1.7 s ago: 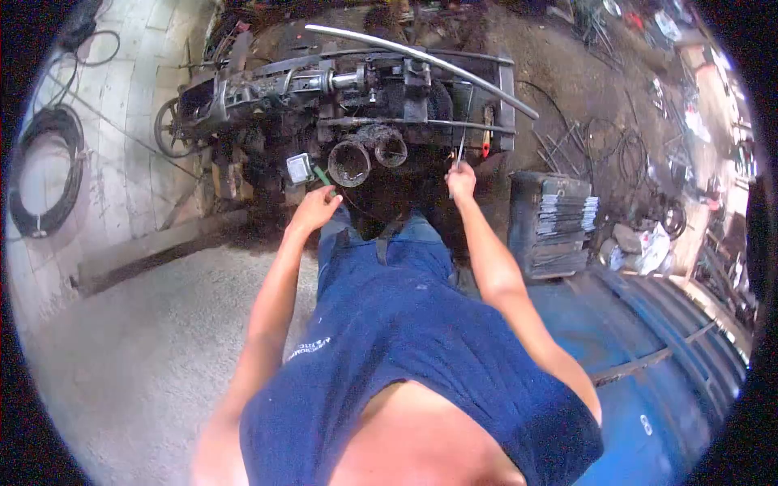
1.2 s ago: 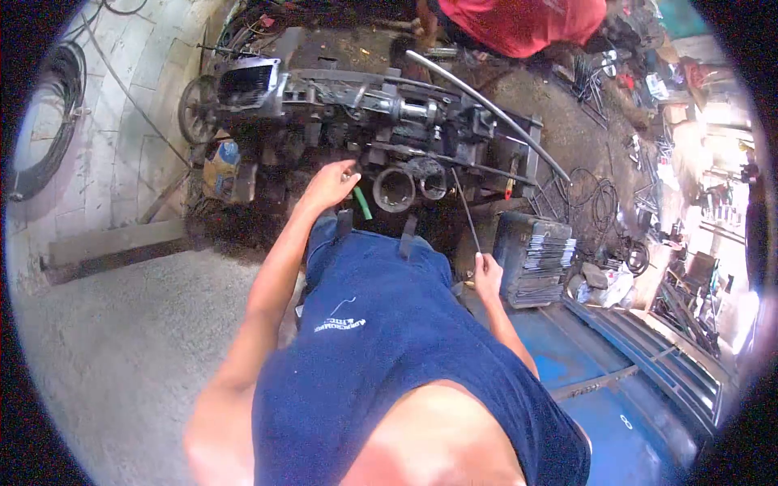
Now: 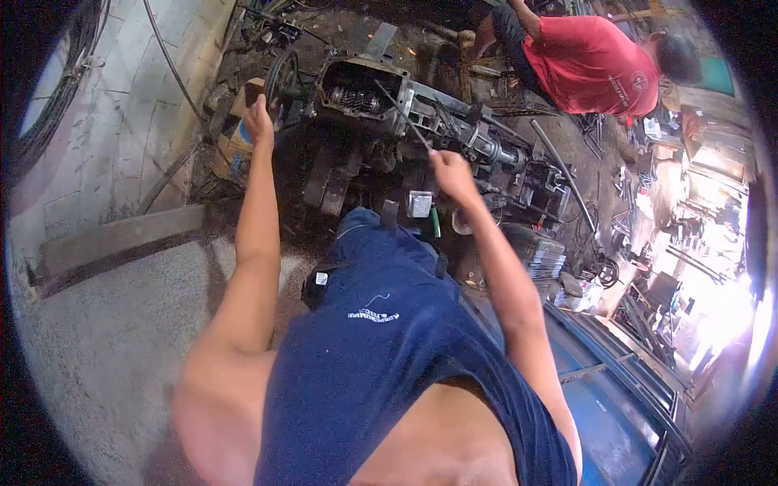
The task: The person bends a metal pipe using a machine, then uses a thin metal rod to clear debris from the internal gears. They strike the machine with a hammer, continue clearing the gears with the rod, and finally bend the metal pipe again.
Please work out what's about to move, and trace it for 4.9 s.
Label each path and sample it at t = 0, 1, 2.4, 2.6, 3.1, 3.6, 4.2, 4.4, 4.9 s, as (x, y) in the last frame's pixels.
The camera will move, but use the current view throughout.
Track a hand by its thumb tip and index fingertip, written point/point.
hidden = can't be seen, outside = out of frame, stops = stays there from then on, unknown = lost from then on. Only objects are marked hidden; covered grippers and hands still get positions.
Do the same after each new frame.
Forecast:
thin metal rod: (406, 118) (422, 96) (530, 249) (538, 235) (539, 220) hidden hidden hidden hidden
long silver metal pipe: (568, 174) (568, 174) (568, 174) (568, 174) (568, 174) (565, 178) (553, 167) stops
left hand: (260, 93)/(264, 100) (289, 52)/(278, 64) (422, 204)/(419, 200) (417, 229)/(410, 231) (441, 219)/(443, 227) (442, 210)/(445, 216) stops
right hand: (431, 151)/(434, 162) (449, 93)/(459, 91) (528, 270)/(520, 275) (535, 243)/(534, 243) (537, 221)/(539, 221) (587, 185)/(588, 180) (573, 168)/(567, 175) stops

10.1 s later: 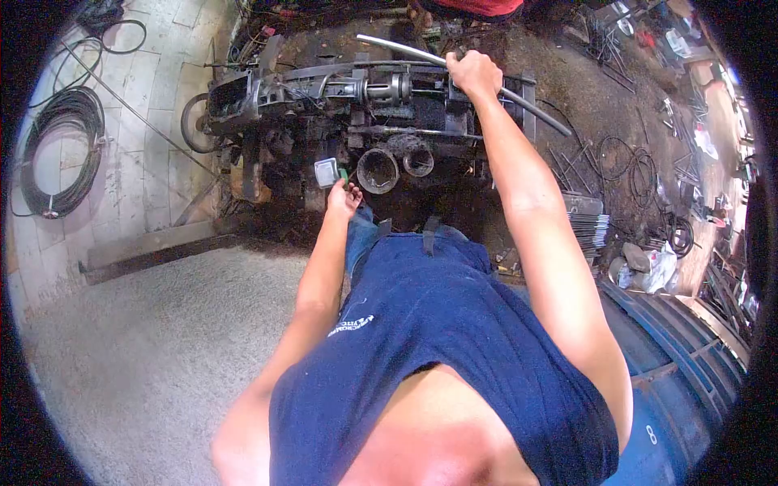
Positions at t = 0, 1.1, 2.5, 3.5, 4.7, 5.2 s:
long silver metal pipe: (472, 72) (475, 72) (480, 73) (481, 74) (484, 74) (488, 75)
right hand: (450, 55)/(469, 65) (456, 56)/(474, 67) (463, 56)/(480, 67) (460, 56)/(479, 67) (465, 56)/(483, 68) (469, 56)/(486, 69)

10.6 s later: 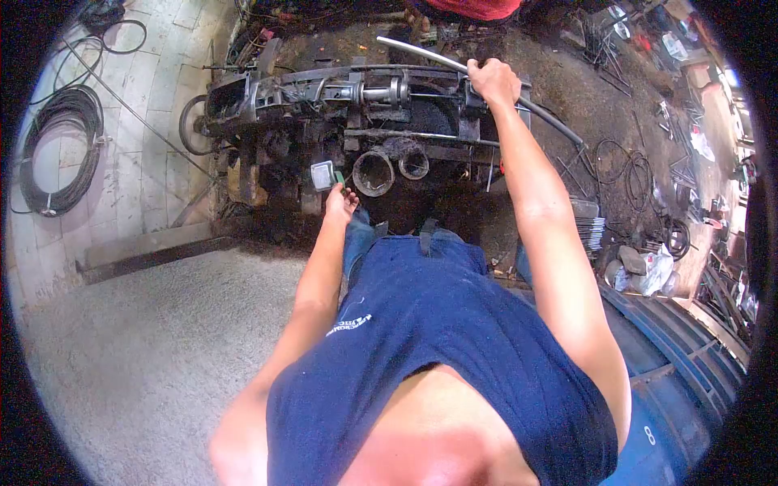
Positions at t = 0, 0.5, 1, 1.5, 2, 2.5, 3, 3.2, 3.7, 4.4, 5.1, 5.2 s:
long silver metal pipe: (490, 79) (493, 79) (494, 80) (493, 79) (494, 79) (495, 80) (502, 80) (503, 81) (495, 79) (513, 87) stops
left hand: (339, 183)/(344, 186) (339, 183)/(344, 185) (338, 182)/(345, 189) (339, 182)/(346, 187) (340, 183)/(345, 186) (340, 183)/(345, 186) (341, 184)/(345, 186) (346, 190)/(350, 193) (356, 200)/(351, 201) (410, 90)/(403, 68) (469, 66)/(435, 52) (470, 67)/(437, 52)
right hand: (472, 62)/(489, 73) (477, 61)/(493, 74) (478, 62)/(494, 73) (476, 62)/(494, 73) (476, 63)/(494, 73) (479, 63)/(496, 73) (491, 62)/(504, 74) (487, 60)/(503, 74) (475, 75)/(496, 71) (535, 138)/(535, 135) (597, 134)/(590, 137) (597, 135)/(589, 138)

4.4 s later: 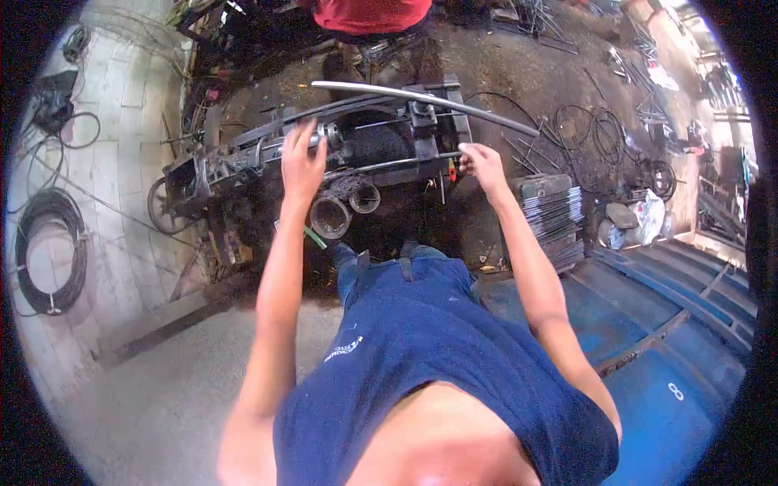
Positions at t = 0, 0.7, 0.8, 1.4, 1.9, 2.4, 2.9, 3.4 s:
long silver metal pipe: (430, 100) (432, 97) (432, 97) (434, 97) (422, 116) (430, 108) (430, 108) (436, 93)
left hand: (324, 141)/(312, 123) (380, 94)/(345, 89) (381, 94)/(347, 90) (378, 97)/(347, 94) (464, 179)/(457, 187) (375, 282)/(370, 287) (382, 256)/(373, 258) (392, 278)/(386, 280)
right hand: (464, 145)/(467, 140) (537, 114)/(527, 121) (536, 115)/(527, 123) (533, 105)/(527, 112) (371, 29)/(376, 37) (505, 81)/(507, 72) (496, 85)/(497, 81) (483, 97)/(466, 81)

